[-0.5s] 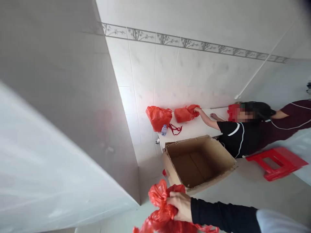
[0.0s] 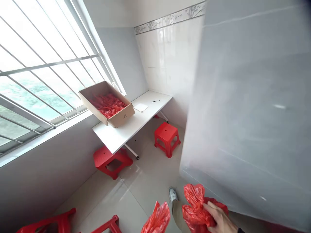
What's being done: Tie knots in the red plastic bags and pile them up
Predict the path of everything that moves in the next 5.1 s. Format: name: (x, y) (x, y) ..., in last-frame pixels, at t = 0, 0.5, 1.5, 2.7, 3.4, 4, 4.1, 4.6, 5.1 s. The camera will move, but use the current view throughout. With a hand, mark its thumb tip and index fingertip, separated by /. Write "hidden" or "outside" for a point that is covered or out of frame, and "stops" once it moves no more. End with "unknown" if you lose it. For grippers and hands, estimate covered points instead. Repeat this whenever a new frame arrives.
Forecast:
small red plastic bag: hidden (126, 134) (138, 96) (149, 102) (148, 105) (145, 107) stops
bunch of red plastic bags: (200, 209) (155, 141) (150, 95) stops
right hand: (213, 225)/(200, 209) (154, 138)/(153, 136) (148, 93)/(149, 93) (151, 102)/(149, 101) (150, 103)/(149, 103) (147, 107)/(147, 107) (146, 106)/(146, 106) (146, 101)/(146, 102) (147, 106)/(145, 105)

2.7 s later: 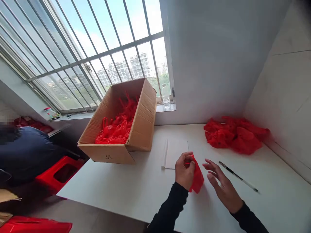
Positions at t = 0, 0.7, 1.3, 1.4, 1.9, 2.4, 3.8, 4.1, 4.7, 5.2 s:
small red plastic bag: (195, 175) (192, 171) (174, 173) (173, 173) (176, 174) (175, 174) (166, 173) (164, 176) stops
left hand: (194, 163)/(196, 154) (184, 172)/(184, 164) (171, 179)/(171, 169) (170, 180)/(172, 172) (172, 177)/(174, 175) (169, 175)/(172, 172) (156, 177)/(149, 179) (155, 176)/(151, 172) (154, 169)/(157, 166) (150, 166)/(152, 167)
right hand: (208, 173)/(207, 160) (201, 173)/(201, 166) (178, 177)/(178, 177) (177, 175)/(178, 175) (183, 166)/(185, 169) (181, 175)/(178, 166) (173, 194)/(165, 190) (173, 181)/(170, 176) (177, 186)/(172, 183) (178, 174)/(176, 175)

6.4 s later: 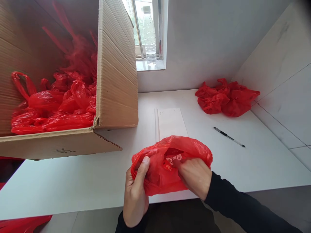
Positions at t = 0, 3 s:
small red plastic bag: (170, 165) (167, 190)
left hand: (149, 159)/(149, 155) (159, 163)/(164, 149)
right hand: (184, 171)/(177, 170) (162, 157)/(158, 157)

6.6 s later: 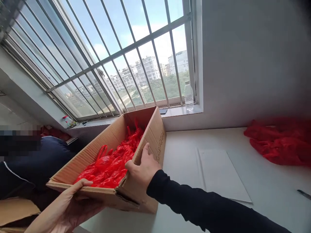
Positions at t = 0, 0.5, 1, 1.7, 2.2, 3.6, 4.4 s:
cardboard box of red bags: (114, 162) (125, 143) (172, 136) stops
black and clear pen: (306, 195) (306, 195) outside (260, 189) (240, 156) (221, 158) (222, 158)
black pen cap: (303, 193) (303, 193) (303, 186) (240, 207) (212, 173) (219, 196) (219, 195)
right hand: (127, 165)/(149, 145) (138, 172)/(144, 149) outside (249, 193)/(242, 200) (234, 160)/(232, 163) (210, 162)/(207, 160) (211, 162)/(208, 161)

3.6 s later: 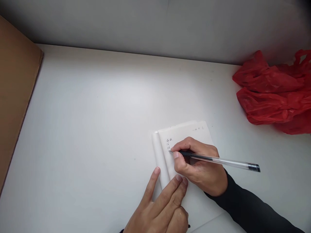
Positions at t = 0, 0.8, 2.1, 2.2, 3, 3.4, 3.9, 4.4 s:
black and clear pen: (216, 161) (216, 160) (227, 158) (231, 159) hidden hidden hidden outside
black pen cap: (189, 226) (188, 225) (189, 228) (185, 230) outside hidden outside (283, 209)
left hand: (176, 207)/(177, 227) (179, 207)/(178, 226) (183, 214)/(178, 230) (173, 215)/outside outside unknown
right hand: (179, 154)/(173, 154) (180, 155)/(175, 156) (185, 153)/(180, 152) (188, 151)/(185, 148) outside unknown

